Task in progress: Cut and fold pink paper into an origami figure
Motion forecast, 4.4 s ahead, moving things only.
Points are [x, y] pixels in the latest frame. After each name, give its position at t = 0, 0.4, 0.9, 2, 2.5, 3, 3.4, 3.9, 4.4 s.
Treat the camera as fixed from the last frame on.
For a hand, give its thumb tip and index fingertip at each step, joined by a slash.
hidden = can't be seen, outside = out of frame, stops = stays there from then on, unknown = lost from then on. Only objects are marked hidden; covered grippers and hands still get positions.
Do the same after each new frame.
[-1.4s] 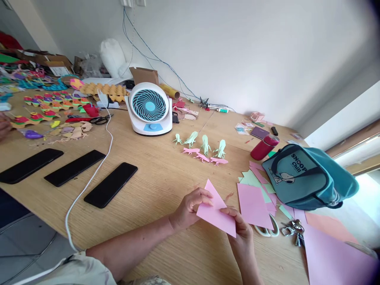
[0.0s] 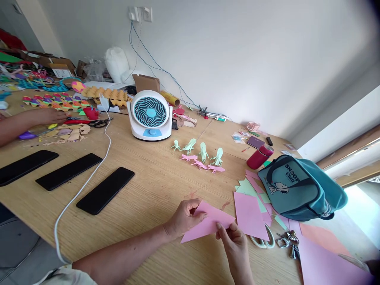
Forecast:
folded pink paper: [209, 222] [207, 223] [206, 223] [207, 229] [203, 236] [202, 243] outside [217, 278] [206, 235]
left hand: [206, 214]/[201, 218] [207, 217]/[206, 219] [206, 213]/[199, 216] [206, 215]/[210, 218] [207, 215]/[211, 223] [208, 239]/[221, 239] [210, 224]/[220, 227] [209, 235]/[215, 236] [182, 228]/[202, 225]
right hand: [218, 224]/[218, 231] [215, 223]/[215, 222] [219, 222]/[219, 226] [225, 222]/[223, 219] [222, 227]/[219, 225] [219, 227]/[220, 217] [221, 222]/[220, 213] [229, 221]/[227, 215] [208, 250]/[207, 229]

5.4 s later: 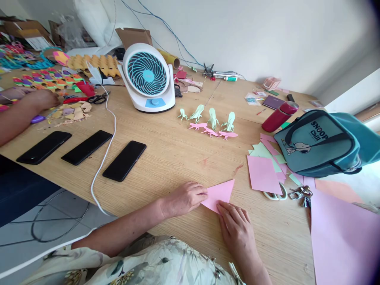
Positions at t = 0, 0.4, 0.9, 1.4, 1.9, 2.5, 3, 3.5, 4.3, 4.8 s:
folded pink paper: [218, 195] [220, 192] [220, 191] [223, 190] [226, 191] [231, 190] [221, 194] [238, 179] [238, 194] [232, 196]
left hand: [204, 202]/[210, 201] [208, 196]/[209, 199] [209, 188]/[207, 190] [213, 192]/[213, 186] [217, 198]/[216, 188] [228, 203]/[224, 196] [224, 190]/[221, 194] [226, 168]/[228, 156] [229, 183]/[232, 182] [229, 188]/[230, 189]
right hand: [222, 215]/[214, 206] [222, 206]/[219, 205] [225, 198]/[224, 192] [228, 197]/[226, 192] [230, 199]/[228, 192] [243, 200]/[244, 190] [229, 198]/[228, 188] [242, 178]/[241, 177] [239, 192]/[238, 189] [233, 193]/[232, 195]

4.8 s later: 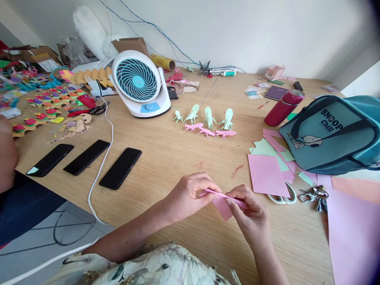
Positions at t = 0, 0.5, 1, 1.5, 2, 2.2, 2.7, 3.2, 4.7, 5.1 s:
folded pink paper: [223, 204] [222, 207] [224, 208] [225, 207] [223, 209] [222, 211] stops
left hand: [220, 195]/[222, 196] [219, 197]/[221, 199] [221, 199]/[222, 200] [221, 198]/[220, 203] [218, 196]/[222, 199] [218, 195]/[220, 199] [222, 198]/[220, 203] [222, 198]/[221, 202] [214, 196]/[214, 200] [209, 191]/[209, 195]

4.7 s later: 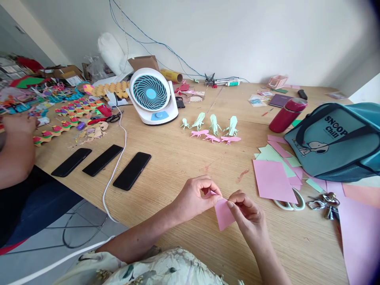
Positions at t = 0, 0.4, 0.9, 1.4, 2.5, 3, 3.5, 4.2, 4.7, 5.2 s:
folded pink paper: [224, 213] [224, 211] [223, 208] [223, 212] [227, 208] [227, 205] [224, 206] stops
left hand: [220, 197]/[220, 200] [215, 192]/[215, 196] [215, 184]/[213, 187] [218, 194]/[217, 199] [226, 198]/[222, 202] [220, 196]/[219, 204] [218, 196]/[219, 202] [223, 199]/[218, 204] [224, 199]/[222, 201] [228, 201]/[228, 201]
right hand: [229, 203]/[230, 210] [231, 202]/[231, 208] [232, 202]/[232, 208] [229, 203]/[229, 209] [226, 203]/[227, 208] [229, 201]/[229, 204] [226, 201]/[225, 203] stops

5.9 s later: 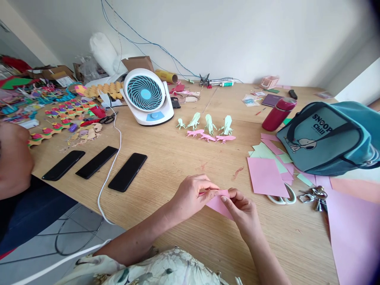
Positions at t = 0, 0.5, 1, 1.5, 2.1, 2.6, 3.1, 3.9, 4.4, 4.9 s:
folded pink paper: [219, 203] [223, 204] [223, 205] [223, 205] [220, 204] [221, 206] [215, 197] [213, 198] [216, 188] [215, 177]
left hand: [219, 192]/[222, 194] [216, 195]/[217, 201] [218, 199]/[216, 204] [215, 195]/[214, 203] [210, 194]/[211, 201] [210, 193]/[211, 201] [206, 177]/[205, 182] [213, 176]/[209, 182] [221, 187]/[218, 187] [217, 173]/[218, 175]
right hand: [222, 197]/[222, 202] [220, 198]/[221, 198] [223, 198]/[223, 203] [227, 197]/[224, 198] [226, 197]/[224, 198] [228, 196]/[228, 201] [229, 194]/[228, 200] [224, 197]/[224, 206] [229, 191]/[226, 198] [276, 184]/[277, 177]

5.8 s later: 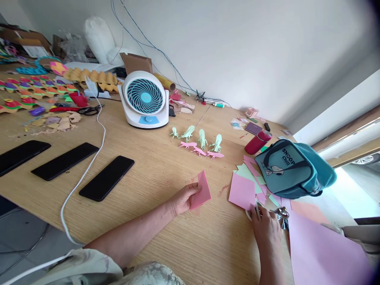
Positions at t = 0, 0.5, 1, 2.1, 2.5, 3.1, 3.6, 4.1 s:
folded pink paper: [201, 191] [199, 188] [197, 185] [191, 179] [192, 179] [195, 180] [193, 181] [197, 182]
white-handled scissors: [254, 212] [264, 218] hidden [204, 222] [204, 222] [209, 219] [209, 218] [213, 215]
square pink paper sheet: [242, 192] [252, 198] [189, 202] stops
left hand: [203, 186]/[203, 189] [200, 182]/[201, 187] [198, 181]/[198, 184] [190, 172]/[195, 177] [191, 173]/[194, 177] [199, 184]/[200, 185] [202, 189]/[202, 193] [194, 175]/[204, 189]
right hand: [254, 208]/[257, 207] [262, 212]/[266, 211] unknown

